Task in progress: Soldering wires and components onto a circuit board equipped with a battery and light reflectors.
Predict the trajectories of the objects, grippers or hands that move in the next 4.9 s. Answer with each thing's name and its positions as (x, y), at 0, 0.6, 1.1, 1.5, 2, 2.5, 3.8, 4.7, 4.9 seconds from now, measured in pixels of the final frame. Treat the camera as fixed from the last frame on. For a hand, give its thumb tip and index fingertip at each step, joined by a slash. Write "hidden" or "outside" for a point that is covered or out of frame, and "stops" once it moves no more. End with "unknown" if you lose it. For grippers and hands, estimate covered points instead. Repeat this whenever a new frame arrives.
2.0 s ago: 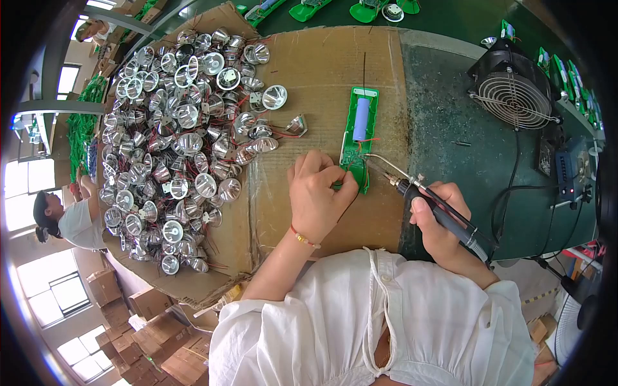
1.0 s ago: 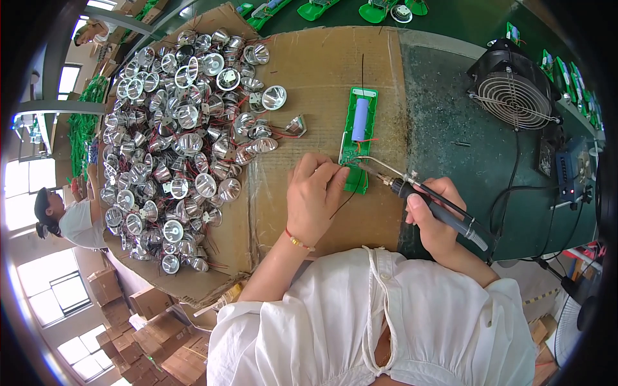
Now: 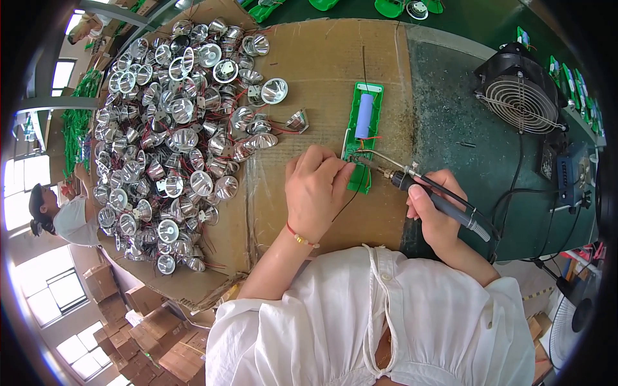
soldering iron with solder feed tube: (428, 194) (437, 199) (474, 199) (462, 196) (465, 193) (459, 188) (478, 195) (450, 197) (446, 193)
green housing with battery and circuit board: (362, 135) (362, 135) (366, 131) (467, 23) (501, 30) stops
green housing with battery and circuit board: (389, 6) (389, 6) (389, 6) (389, 6) (403, 2) (366, 123) stops
silver reflector with wires: hidden hidden (357, 202) (457, 54) (483, 39) stops
silver reflector with wires: hidden hidden hidden hidden hidden hidden (318, 168) (344, 193) hidden
left hand: (349, 164)/(342, 165) (346, 167)/(340, 168) (341, 169)/(334, 174) (435, 28)/(424, 30) (398, 17)/outside (287, 98)/(260, 64) (290, 201)/(299, 181) (354, 158)/(347, 160) (352, 155)/(345, 160)
right hand: (412, 186)/(419, 184) (426, 191)/(431, 185) (463, 190)/(468, 188) (444, 185)/(451, 181) (453, 177)/(456, 176) (447, 171)/(449, 170) (468, 180)/(470, 178) (431, 191)/(440, 186) (426, 186)/(436, 181)

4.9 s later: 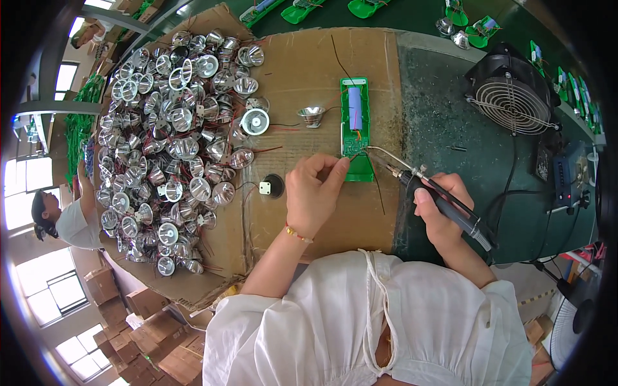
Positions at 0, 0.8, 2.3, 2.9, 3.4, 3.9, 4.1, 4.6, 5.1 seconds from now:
soldering iron with solder feed tube: (436, 198) (424, 191) (436, 195) (429, 192) (436, 194) (437, 196) (437, 195) (444, 199) (468, 200)
silver reflector with wires: hidden hidden hidden hidden (326, 173) (323, 174) (329, 176) (332, 176) (344, 192)
right hand: (416, 191)/(426, 186) (407, 183)/(416, 180) (418, 185)/(425, 183) (412, 182)/(419, 178) (419, 183)/(426, 180) (420, 185)/(426, 182) (419, 185)/(426, 184) (427, 186)/(432, 185) (455, 184)/(459, 182)

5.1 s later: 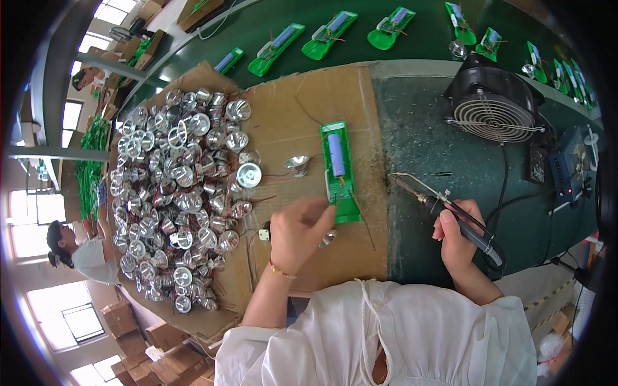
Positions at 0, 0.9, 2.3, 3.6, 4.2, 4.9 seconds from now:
soldering iron with solder feed tube: (458, 224) (451, 224) (436, 252) (433, 246) (435, 249) (443, 247)
green housing with battery and circuit board: (339, 171) (474, 38) stops
green housing with battery and circuit board: (390, 27) (379, 44) (360, 184) stops
silver reflector with wires: (327, 237) (437, 62) stops
silver reflector with wires: (297, 165) (297, 165) (333, 235) (331, 226) (331, 240) (337, 231)
left hand: (329, 205)/(322, 206) (360, 55)/(358, 60) (340, 213)/(340, 219) (352, 215)/(346, 219) (353, 221)/(348, 220) (356, 211)/(350, 211)
right hand: (443, 210)/(447, 207) (431, 216)/(439, 211) (416, 245)/(425, 239) (415, 238)/(421, 233) (415, 241)/(424, 236) (424, 235)/(430, 233)

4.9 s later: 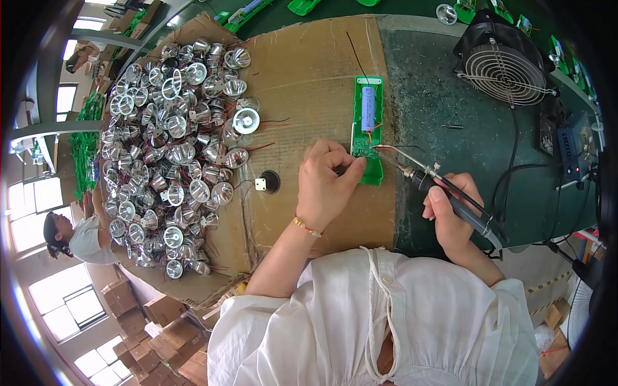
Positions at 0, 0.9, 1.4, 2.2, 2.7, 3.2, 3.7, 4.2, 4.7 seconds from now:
soldering iron with solder feed tube: (454, 201) (486, 164) (486, 163) (464, 170) (476, 165) (478, 150) (480, 148) (484, 152) (486, 169)
green housing with battery and circuit board: (367, 130) (371, 134) (367, 98) outside stops
green housing with battery and circuit board: outside outside outside outside (362, 9) (346, 143) stops
silver reflector with wires: (340, 171) (352, 207) (345, 171) (441, 2) stops
silver reflector with wires: (267, 182) (267, 182) (267, 182) (267, 182) (273, 179) (280, 176) (286, 173) (294, 179) (303, 186)
left hand: (359, 160)/(353, 161) (361, 159)/(354, 164) (355, 123)/(347, 128) outside (367, 30)/(355, 9) (294, 163)/(260, 144) (298, 158)/(287, 148) (309, 149)/(306, 140) (310, 163)/(308, 153)
right hand: (434, 186)/(440, 185) (471, 144)/(467, 157) (468, 143)/(466, 150) (451, 156)/(451, 166) (454, 148)/(454, 151) (462, 131)/(460, 139) (465, 128)/(464, 136) (467, 135)/(466, 142) (468, 149)/(469, 150)

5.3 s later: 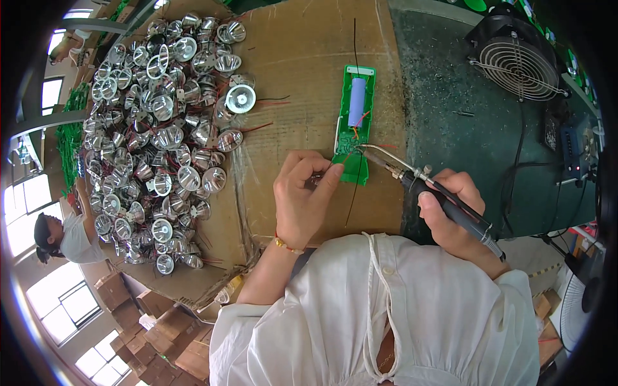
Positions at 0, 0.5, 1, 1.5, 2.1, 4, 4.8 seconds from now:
soldering iron with solder feed tube: (442, 200) (439, 200) (451, 201) (438, 192) (442, 193) (481, 159) (444, 180)
silver reflector with wires: (315, 180) (320, 181) (317, 179) (318, 176) (320, 175) outside outside
silver reflector with wires: (240, 98) (240, 98) (240, 98) (240, 98) (240, 98) (240, 98) (319, 156)
left hand: (337, 167)/(328, 166) (341, 166)/(334, 167) (337, 165)/(331, 166) (337, 157)/(333, 159) (337, 157)/(332, 161) (278, 135)/(268, 129) (337, 137)/(331, 140)
right hand: (420, 195)/(431, 187) (419, 192)/(431, 187) (433, 190)/(439, 184) (418, 184)/(428, 180) (420, 186)/(429, 179) (468, 147)/(469, 144) (420, 169)/(431, 163)

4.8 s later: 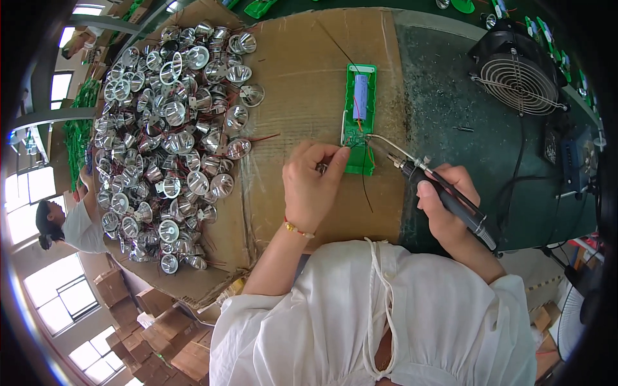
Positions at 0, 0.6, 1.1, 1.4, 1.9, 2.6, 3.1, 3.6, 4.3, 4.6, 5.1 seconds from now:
soldering iron with solder feed tube: (441, 193) (437, 180) (448, 188) (445, 192) (440, 197) (459, 197) (466, 192) (457, 182) (460, 180) (459, 177) (468, 179)
green housing with battery and circuit board: (359, 119) (359, 119) (359, 119) (359, 119) (359, 119) (359, 119) (359, 119) outside outside stops
green housing with battery and circuit board: outside outside outside outside outside outside outside outside (328, 26) (330, 130) (330, 130)
silver reflector with wires: (323, 168) (325, 164) (323, 165) (331, 171) (347, 189) (347, 192) (347, 192) (396, 26) (424, 2) stops
left hand: (341, 150)/(335, 152) (342, 148)/(337, 152) (340, 147)/(335, 152) (348, 155)/(344, 156) (352, 155)/(347, 157) (348, 156)/(342, 158) (326, 148)/(320, 149) (373, 2)/(367, 10) (319, 49)/(323, 18) (280, 121)/(238, 87) (268, 149)/(259, 136)
right hand: (418, 183)/(430, 177) (414, 168)/(423, 167) (430, 176)/(436, 172) unknown

